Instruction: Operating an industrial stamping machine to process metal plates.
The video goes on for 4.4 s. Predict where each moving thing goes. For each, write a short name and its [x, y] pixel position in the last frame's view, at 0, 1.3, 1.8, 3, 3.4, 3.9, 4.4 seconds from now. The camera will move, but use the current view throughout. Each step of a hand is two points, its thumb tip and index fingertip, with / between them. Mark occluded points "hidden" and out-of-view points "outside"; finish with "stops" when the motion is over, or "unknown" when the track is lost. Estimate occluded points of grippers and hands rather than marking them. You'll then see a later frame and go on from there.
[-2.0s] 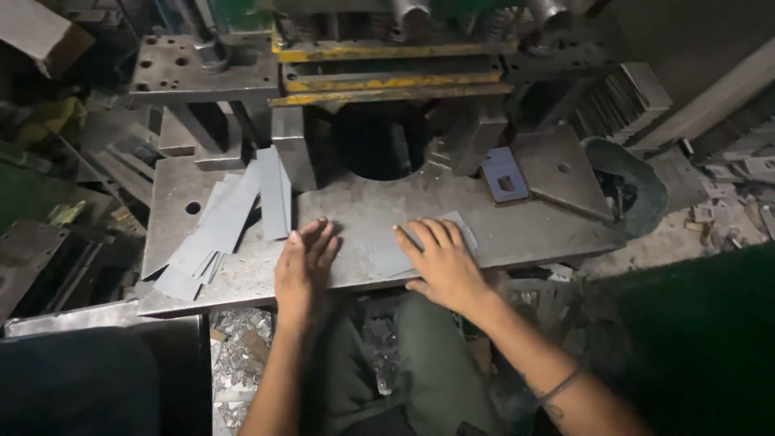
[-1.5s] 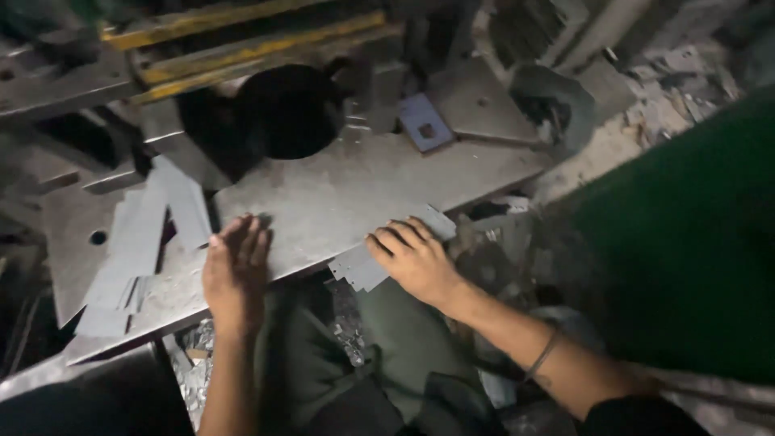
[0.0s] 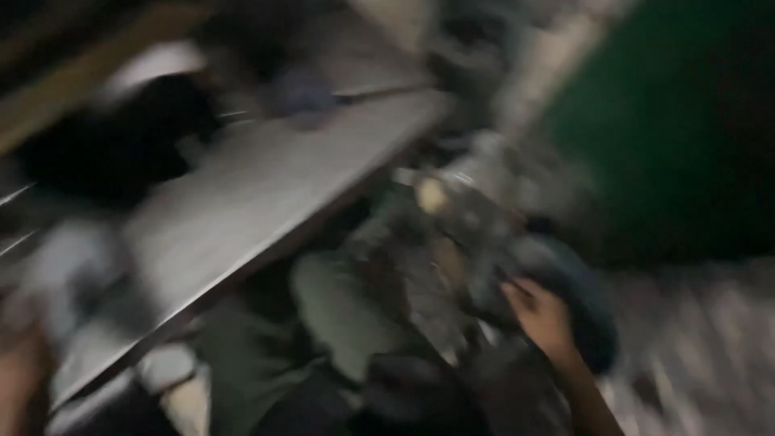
stack of blank grey metal plates: [60, 257] [60, 257] [47, 246] [60, 299] [70, 327] [76, 327] [26, 370]
left hand: [30, 332]/[8, 310] [4, 310]/outside [74, 257]/[66, 258] [95, 317]/[92, 320] [110, 359]/[68, 360] [123, 377]/[58, 378] [86, 394]/[85, 357]
right hand: [507, 295]/[512, 289] [314, 363]/[308, 353] [320, 354]/[308, 347] [304, 368]/[299, 358] [302, 370]/[295, 359] [301, 369]/[304, 356] [297, 364]/[294, 357]

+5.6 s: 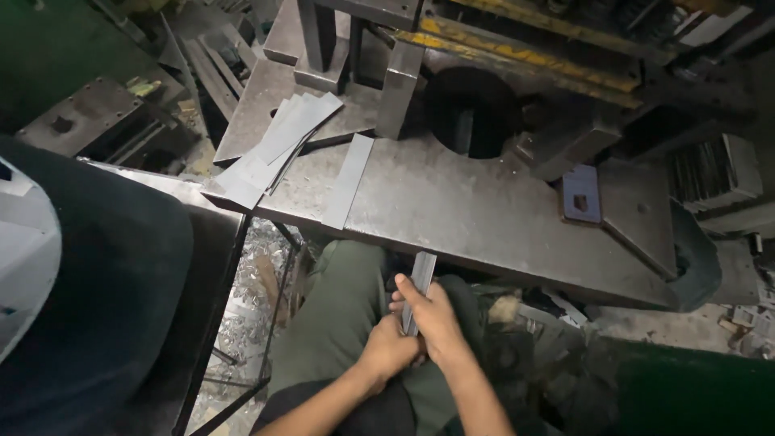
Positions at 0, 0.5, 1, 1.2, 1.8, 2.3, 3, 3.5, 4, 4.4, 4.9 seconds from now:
stack of blank grey metal plates: [418, 291] [413, 275] [383, 268] [384, 267] [387, 265] [398, 245] [411, 198] stops
grey metal plate: hidden hidden hidden hidden [515, 143] [548, 46] [563, 57] [570, 61] [576, 66] [580, 64] [543, 164]
left hand: [419, 344]/[422, 345] [423, 324]/[416, 300] [389, 278]/[405, 281] [393, 287]/[403, 275] [399, 285]/[410, 280] [415, 265]/[420, 250] [426, 213]/[414, 207] [421, 208]/[418, 194] [419, 209]/[415, 197] [426, 206]/[423, 196] [427, 203]/[421, 193]
right hand: [403, 282]/[402, 290] [392, 278]/[394, 270] [422, 292]/[426, 271] [427, 286]/[429, 271] [505, 166]/[508, 168] [538, 68]/[534, 64] [558, 85]/[555, 78] [561, 75]/[554, 94] [560, 79]/[563, 96] [561, 78]/[562, 96] [565, 77]/[569, 81]

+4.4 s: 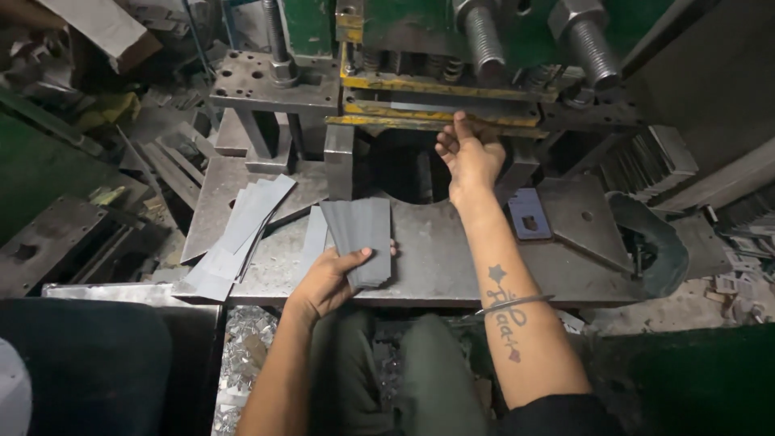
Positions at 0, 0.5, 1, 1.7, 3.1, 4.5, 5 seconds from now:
grey metal plate: [446, 108] [446, 188] [447, 258] [430, 265] [430, 265] hidden hidden
grey metal plate: hidden hidden hidden [410, 210] [445, 108] [445, 258] [441, 260]
grey metal plate: hidden hidden hidden hidden [374, 228] [376, 230] [423, 160]
right hand: [461, 112]/[468, 126] [467, 110]/[473, 112] [465, 255]/[463, 262] [417, 212]/[420, 211] [459, 111]/[465, 121] [439, 238]/[445, 248] [433, 172]/[441, 177]

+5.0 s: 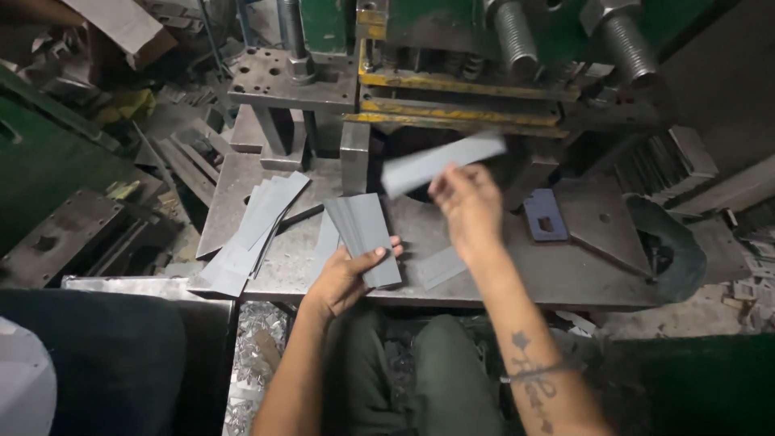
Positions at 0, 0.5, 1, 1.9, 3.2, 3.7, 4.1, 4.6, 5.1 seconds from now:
grey metal plate: [443, 162] [449, 103] [453, 102] hidden [457, 242] stops
grey metal plate: hidden hidden hidden hidden [412, 229] [455, 105] [461, 104] [458, 113] [456, 122]
left hand: [385, 250]/[378, 234] [384, 251]/[382, 236] [383, 250]/[379, 234] [380, 249]/[377, 233] [392, 249]/[379, 235] [380, 241]/[375, 235] stops
right hand: [445, 169]/[453, 174] [455, 115]/[456, 114] [467, 117]/[467, 118] [470, 118]/[476, 117] [423, 215]/[422, 215] [463, 112]/[463, 116] [475, 108]/[476, 120] [469, 109]/[480, 120] [468, 135]/[476, 136]

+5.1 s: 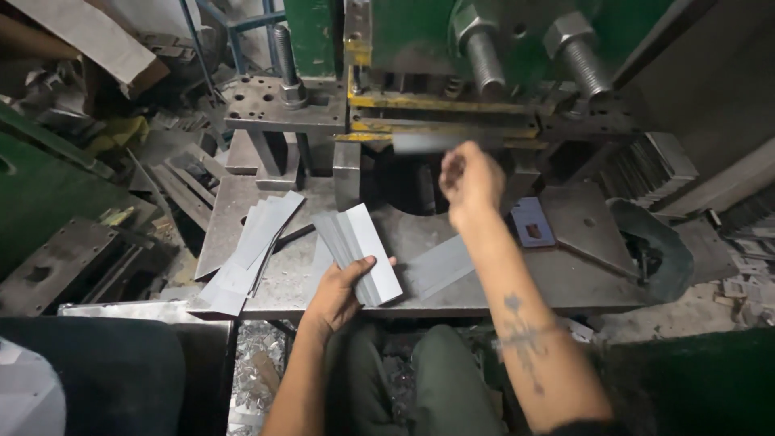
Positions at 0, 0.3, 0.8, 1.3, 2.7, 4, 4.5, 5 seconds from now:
grey metal plate: [446, 143] [449, 246] [447, 251] [447, 251] [447, 251] hidden hidden hidden
grey metal plate: hidden hidden [386, 251] [448, 123] [449, 124] [445, 246] stops
grey metal plate: hidden hidden hidden hidden hidden [396, 253] [453, 124] [445, 122]
left hand: [374, 257]/[367, 247] [376, 258]/[367, 247] [389, 269]/[376, 255] [378, 261]/[369, 252] [382, 260]/[374, 245] [393, 273]/[379, 255] [376, 258]/[370, 249] [370, 257]/[376, 245]
right hand: [459, 153]/[466, 153] [456, 248]/[457, 249] [391, 242]/[391, 240] [465, 132]/[469, 135] [461, 130]/[468, 140] [410, 246]/[413, 250] [453, 132]/[454, 136] [457, 128]/[456, 136]

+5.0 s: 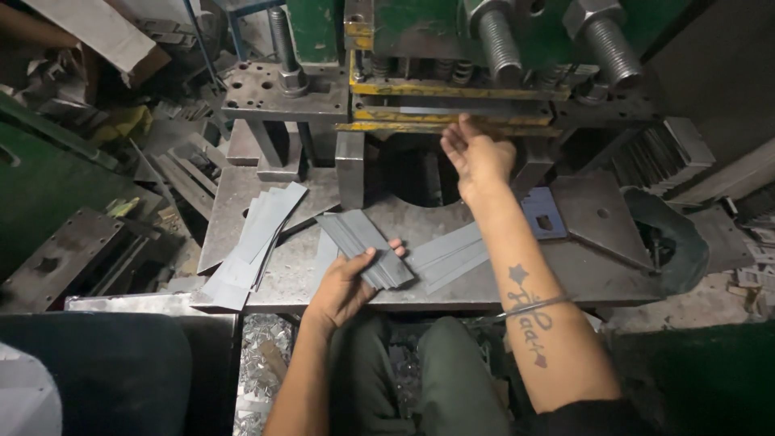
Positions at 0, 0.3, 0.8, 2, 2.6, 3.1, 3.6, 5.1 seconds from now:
grey metal plate: [453, 111] [453, 111] hidden [441, 242] stops
grey metal plate: hidden hidden hidden [389, 242] [457, 119] [452, 108] [452, 110] [461, 175]
right hand: [464, 116]/[462, 124] [464, 112]/[463, 125] [464, 116]/[468, 122] [386, 237]/[392, 226] [465, 125]/[476, 126] [457, 123]/[459, 128] [467, 115]/[473, 135] [472, 182]/[481, 188]

